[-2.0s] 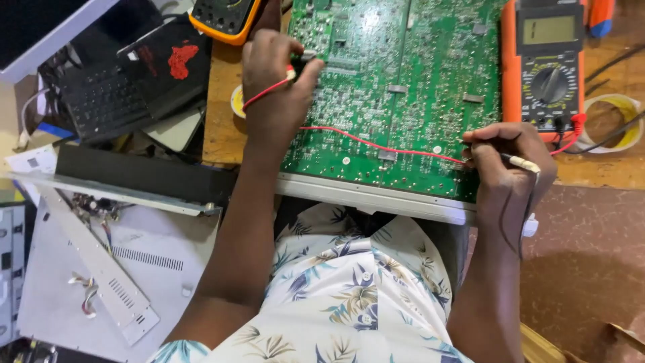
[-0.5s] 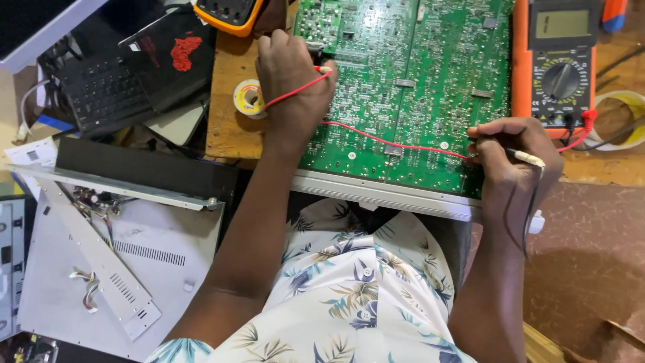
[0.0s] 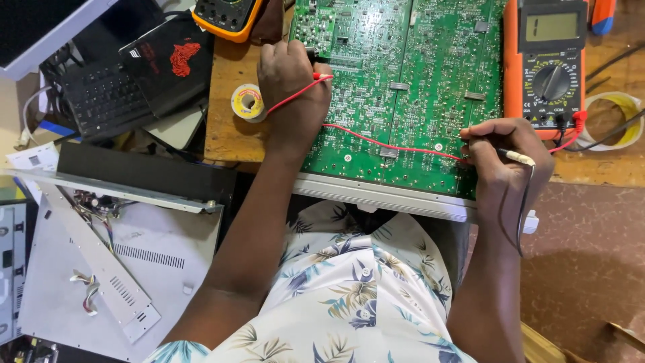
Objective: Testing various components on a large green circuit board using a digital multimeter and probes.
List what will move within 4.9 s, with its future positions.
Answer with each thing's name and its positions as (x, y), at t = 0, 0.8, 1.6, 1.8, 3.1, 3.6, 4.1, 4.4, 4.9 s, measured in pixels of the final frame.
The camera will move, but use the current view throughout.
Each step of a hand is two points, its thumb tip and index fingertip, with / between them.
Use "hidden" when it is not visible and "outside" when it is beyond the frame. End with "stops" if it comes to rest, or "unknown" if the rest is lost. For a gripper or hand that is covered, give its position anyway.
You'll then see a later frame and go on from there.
red multimeter probe: (319, 76) (316, 84) (278, 77) (313, 101) (263, 93) (279, 124) (301, 168) (306, 180) (295, 200)
black multimeter probe: (502, 153) (502, 154) (501, 153) (502, 153) (501, 152) (517, 190) (591, 200) (508, 195) (404, 161)
large green circuit board: (404, 84) (404, 84) (404, 84) (404, 84) (404, 84) (401, 83) (433, 95) (445, 95) (445, 95)
red-orange digital multimeter: (545, 66) (545, 66) (545, 66) (545, 66) (545, 66) (540, 62) (567, 55) (571, 47) (571, 47)
black ribbon cable with white connector: (311, 55) (313, 56) (309, 60) (316, 52) (303, 36) (333, 95) stops
left hand: (312, 65)/(305, 70) (313, 64)/(308, 70) (305, 81)/(299, 64) (302, 85)/(325, 75) (291, 81)/(302, 52) (288, 100)/(300, 83) (315, 142)/(328, 119) (330, 147)/(349, 147) (300, 191)/(305, 203)
right hand: (477, 142)/(471, 137) (472, 143)/(468, 137) (476, 142)/(469, 136) (475, 141)/(470, 136) (474, 141)/(468, 134) (499, 169)/(484, 151) (578, 170)/(564, 157) (477, 170)/(466, 152) (366, 139)/(366, 118)

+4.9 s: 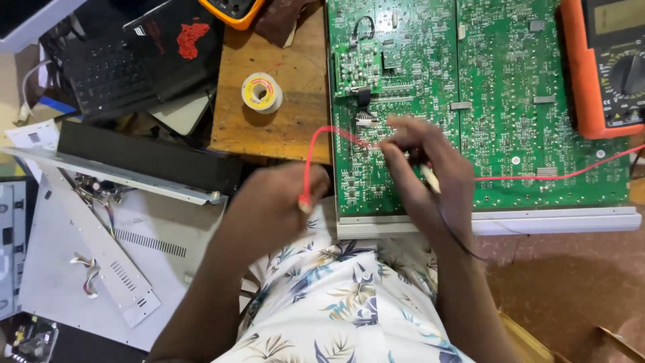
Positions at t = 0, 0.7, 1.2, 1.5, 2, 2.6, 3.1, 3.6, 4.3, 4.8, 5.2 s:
red multimeter probe: (305, 202) (320, 99) (329, 95) (327, 101) (324, 93) (325, 93) (328, 97) (328, 96) (319, 92) (328, 78) (346, 77)
black multimeter probe: (425, 171) (408, 90) (425, 149) (409, 138) (405, 136) (405, 135) (406, 136) (405, 137) (427, 140) (472, 126) (425, 152)
black ribbon cable with white connector: (363, 107) (373, 80) (372, 87) (370, 98) stops
left hand: (310, 192)/(315, 206) (343, 101)/(367, 93) (348, 95)/(366, 71) (356, 102)/(359, 85) (347, 90)/(357, 94) (350, 93)/(357, 91) (349, 96)/(356, 93) (350, 96)/(355, 92) (344, 90)/(352, 93) (337, 61)/(350, 63) (358, 74)/(360, 80)
right hand: (386, 145)/(387, 123) (377, 71)/(379, 65) (401, 132)/(385, 118) (388, 127)/(396, 118) (390, 127)/(388, 118) (390, 125)/(388, 120) (389, 126)/(390, 118) (387, 126)/(387, 120) (403, 131)/(399, 127) (454, 114)/(453, 101) (398, 132)/(392, 112)

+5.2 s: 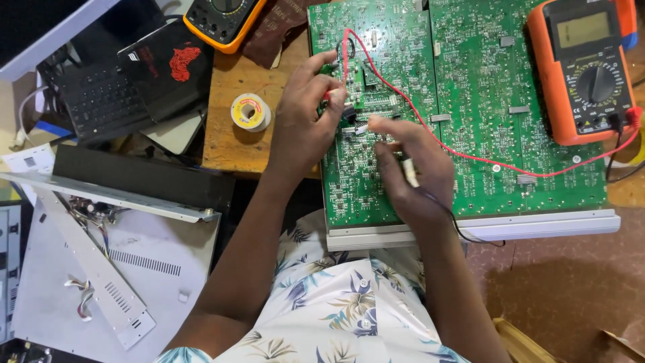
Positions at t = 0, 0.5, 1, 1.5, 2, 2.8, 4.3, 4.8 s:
red multimeter probe: (330, 95) (310, 84) (308, 79) (300, 88) (295, 93) (288, 113) (301, 140) (293, 85)
black multimeter probe: (405, 163) (403, 156) (412, 153) (409, 151) (416, 149) (370, 153) stops
black ribbon cable with white connector: (351, 120) (351, 120) (351, 120) (351, 120) (351, 120) (339, 114) (338, 114) (340, 119)
left hand: (340, 91)/(343, 97) (322, 74)/(334, 50) (325, 74)/(336, 59) (319, 78)/(328, 60) (316, 85)/(316, 51) (300, 104)/(313, 87) (315, 137)/(315, 124) (316, 91)/(320, 86)
right hand: (379, 146)/(372, 127) (384, 140)/(370, 134) (388, 135)/(379, 129) (388, 136)/(378, 129) (399, 134)/(399, 131) (355, 151)/(341, 130) stops

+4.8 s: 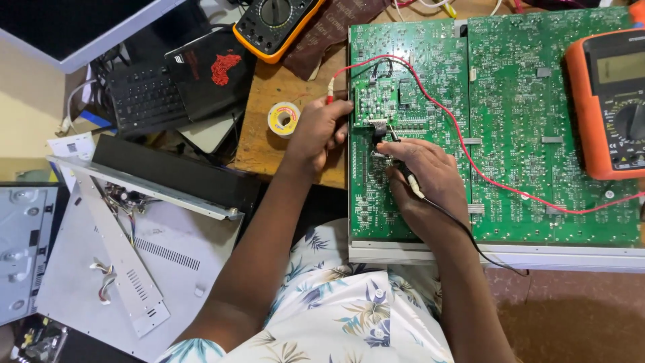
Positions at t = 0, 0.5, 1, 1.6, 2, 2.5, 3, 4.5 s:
red multimeter probe: (330, 98) (338, 99) (334, 104) (336, 107) (332, 107) (327, 113) (330, 114) (369, 135)
black multimeter probe: (405, 171) (406, 173) (405, 172) (407, 172) (407, 173) (408, 173) (408, 173) (478, 217)
left hand: (351, 105)/(355, 101) (351, 106)/(352, 110) (353, 109)/(356, 103) (352, 110)/(356, 103) (350, 110)/(354, 102) (349, 116)/(349, 102) (353, 119)/(350, 103) (377, 146)/(373, 136)
right hand: (390, 171)/(379, 148) (389, 172)/(380, 148) (390, 170)/(381, 147) (391, 170)/(380, 147) (390, 170)/(380, 148) (390, 171)/(381, 147) (391, 171)/(381, 147) (462, 192)/(452, 180)

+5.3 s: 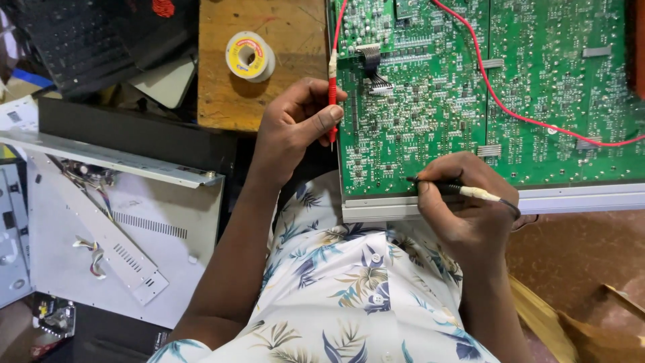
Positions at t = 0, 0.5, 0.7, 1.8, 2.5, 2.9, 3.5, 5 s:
red multimeter probe: (333, 98) (332, 97) (331, 98) (399, 68) (392, 128) (400, 119) stops
black multimeter probe: (456, 189) (447, 194) (448, 193) (446, 193) (492, 135) (496, 122) (500, 120) (520, 101)
left hand: (339, 109)/(342, 99) (339, 108)/(343, 97) (339, 108)/(342, 96) (412, 97)/(420, 86) (417, 124)/(420, 125) (423, 117)/(430, 109) (426, 119)/(432, 110) (428, 118)/(434, 112)
right hand: (426, 179)/(423, 181) (417, 185)/(417, 192) (418, 185)/(417, 190) (422, 188)/(417, 190) (468, 118)/(461, 115) (468, 113)/(466, 110) (470, 111)/(467, 110) (483, 95)/(482, 98)

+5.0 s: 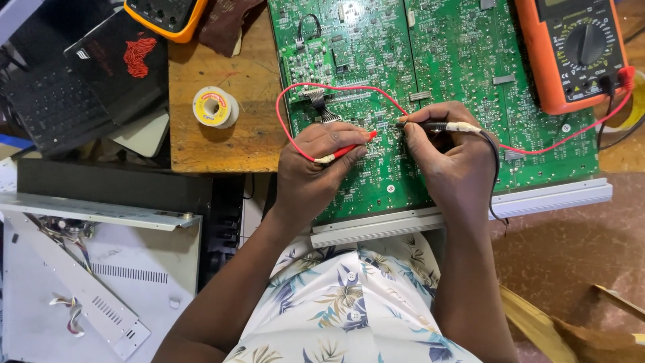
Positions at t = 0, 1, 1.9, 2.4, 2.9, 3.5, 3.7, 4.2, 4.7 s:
black multimeter probe: (440, 127) (447, 109) (457, 28) stops
right hand: (411, 124)/(410, 127) (422, 102)/(416, 97) (422, 37)/(424, 42) (422, 35)/(421, 41) (423, 36)/(423, 44) (423, 36)/(421, 42) (421, 37)/(419, 45) (422, 37)/(425, 44) (420, 37)/(424, 41)

